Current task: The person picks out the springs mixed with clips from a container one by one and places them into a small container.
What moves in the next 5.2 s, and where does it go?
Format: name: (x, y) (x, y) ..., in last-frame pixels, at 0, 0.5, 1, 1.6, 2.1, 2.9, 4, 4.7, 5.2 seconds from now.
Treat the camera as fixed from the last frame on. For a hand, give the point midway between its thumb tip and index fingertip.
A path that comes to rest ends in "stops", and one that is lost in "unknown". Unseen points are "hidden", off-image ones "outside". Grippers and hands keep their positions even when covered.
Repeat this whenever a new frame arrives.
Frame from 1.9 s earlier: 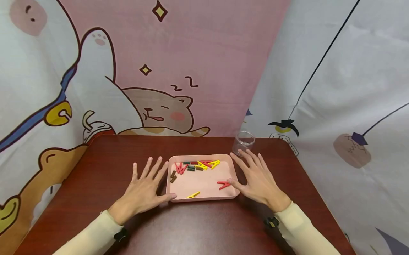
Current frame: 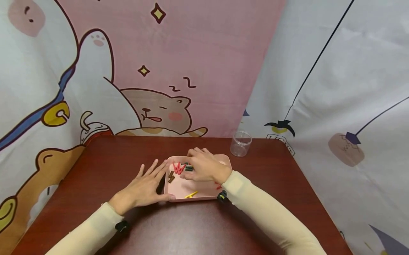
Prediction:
brown spring: (171, 174) (171, 174) (171, 174) (172, 173) (172, 173) hidden hidden (195, 161) (204, 158)
right hand: (185, 169) (178, 173) (174, 176) (177, 178) (177, 177) (180, 176) (186, 167) (198, 164) (208, 158)

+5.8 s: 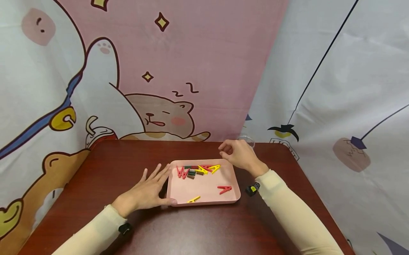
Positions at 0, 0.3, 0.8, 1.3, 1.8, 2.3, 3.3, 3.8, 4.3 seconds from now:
brown spring: (221, 151) (229, 146) (239, 140) (243, 140) (243, 143) hidden hidden hidden hidden
right hand: (225, 152) (233, 148) (244, 142) (249, 140) (248, 141) (248, 141) (234, 147) (219, 156) (211, 162)

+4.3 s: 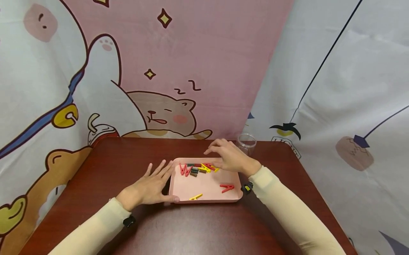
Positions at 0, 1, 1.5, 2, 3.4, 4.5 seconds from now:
brown spring: (194, 174) (194, 174) (194, 174) (194, 174) (194, 172) (202, 166)
right hand: (213, 160) (200, 172) (197, 175) (196, 175) (198, 173) (206, 168)

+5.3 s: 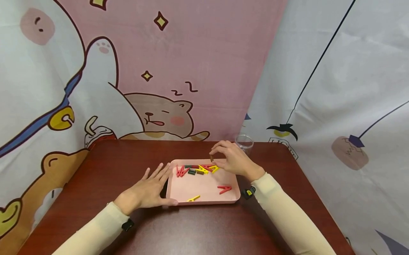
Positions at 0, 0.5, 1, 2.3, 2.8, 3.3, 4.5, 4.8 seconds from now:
brown spring: (212, 159) (218, 155) (227, 150) (245, 141) (247, 140) (246, 141) hidden hidden
right hand: (217, 160) (223, 157) (232, 151) (251, 142) (253, 141) (252, 141) (252, 139) (249, 142)

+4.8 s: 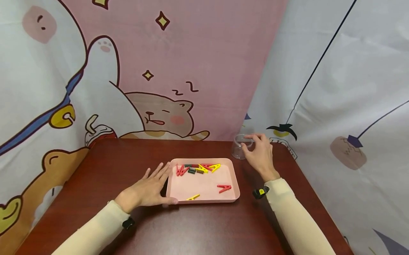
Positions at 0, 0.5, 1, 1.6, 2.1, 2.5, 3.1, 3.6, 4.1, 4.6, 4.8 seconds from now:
right hand: (248, 142) (234, 151) (222, 159) (211, 165) (205, 167) (202, 169) (198, 172) (196, 173) stops

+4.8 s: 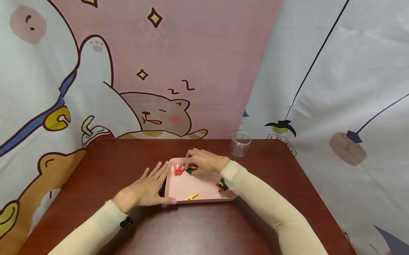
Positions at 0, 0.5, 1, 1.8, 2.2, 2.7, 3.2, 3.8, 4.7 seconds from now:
dark green spring: (189, 171) (190, 170) (194, 168) (199, 163) (201, 160) (206, 160) (216, 157) (223, 151) (233, 143)
right hand: (193, 173) (194, 171) (199, 169) (204, 165) (206, 162) (212, 162) (222, 158) (229, 153) (238, 144)

